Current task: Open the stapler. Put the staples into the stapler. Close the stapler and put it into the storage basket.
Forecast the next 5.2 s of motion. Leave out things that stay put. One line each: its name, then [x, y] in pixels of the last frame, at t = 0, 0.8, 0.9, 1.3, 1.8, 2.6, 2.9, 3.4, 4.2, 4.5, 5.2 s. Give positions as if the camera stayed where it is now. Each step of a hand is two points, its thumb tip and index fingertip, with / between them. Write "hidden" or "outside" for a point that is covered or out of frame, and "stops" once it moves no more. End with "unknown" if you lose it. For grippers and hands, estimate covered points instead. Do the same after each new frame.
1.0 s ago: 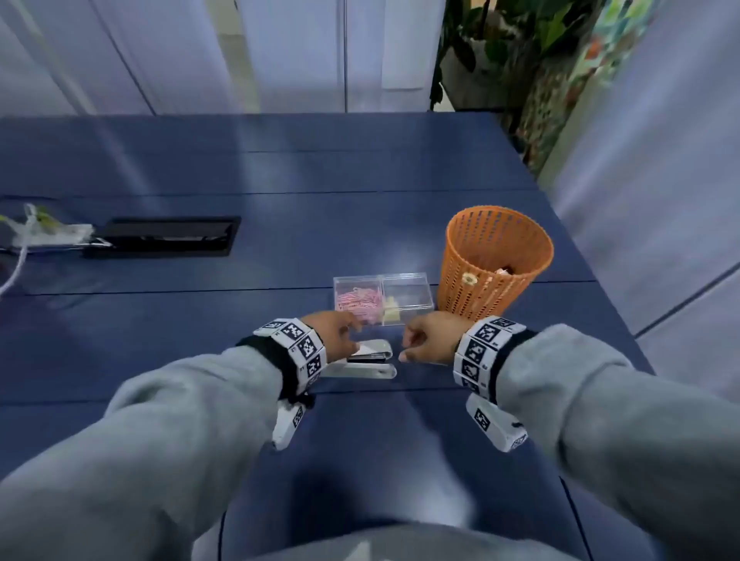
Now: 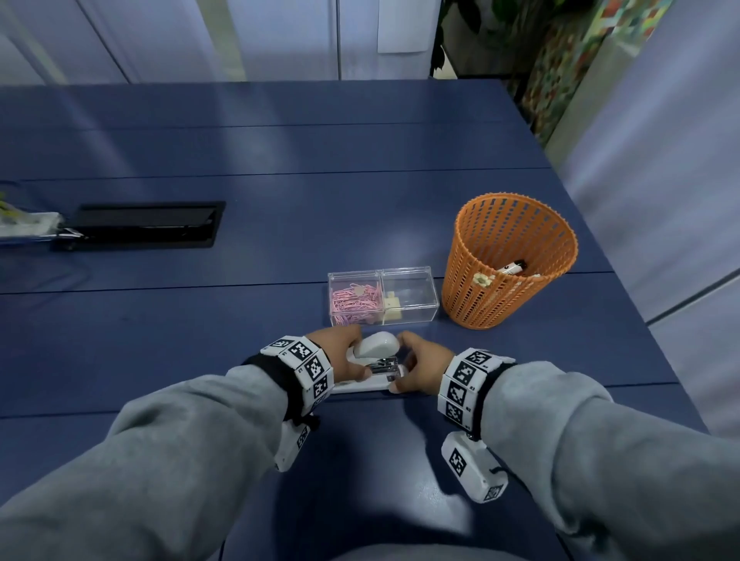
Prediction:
white stapler: [370, 364] [361, 370] [360, 369] [353, 368] [357, 372] [367, 373] [363, 372] [350, 371] [346, 370] [355, 369] [372, 370]
strip of staples: hidden hidden hidden hidden hidden [435, 362] [429, 357] [374, 364] hidden hidden hidden
left hand: [371, 375]/[358, 353] [348, 351]/[352, 328] [341, 352]/[350, 327] [285, 353]/[286, 333] [318, 376]/[334, 355] [343, 379]/[353, 360] [325, 381]/[333, 360] [301, 380]/[310, 360] [271, 377]/[276, 357] [319, 358]/[323, 331] [355, 378]/[357, 360]
right hand: [387, 388]/[390, 354] [394, 390]/[393, 362] [394, 389]/[393, 363] [394, 390]/[394, 364] [394, 390]/[392, 362] [438, 378]/[442, 353] [439, 364]/[444, 361] [385, 365]/[382, 362] [384, 369]/[382, 362] [385, 372]/[386, 363] [385, 390]/[393, 368]

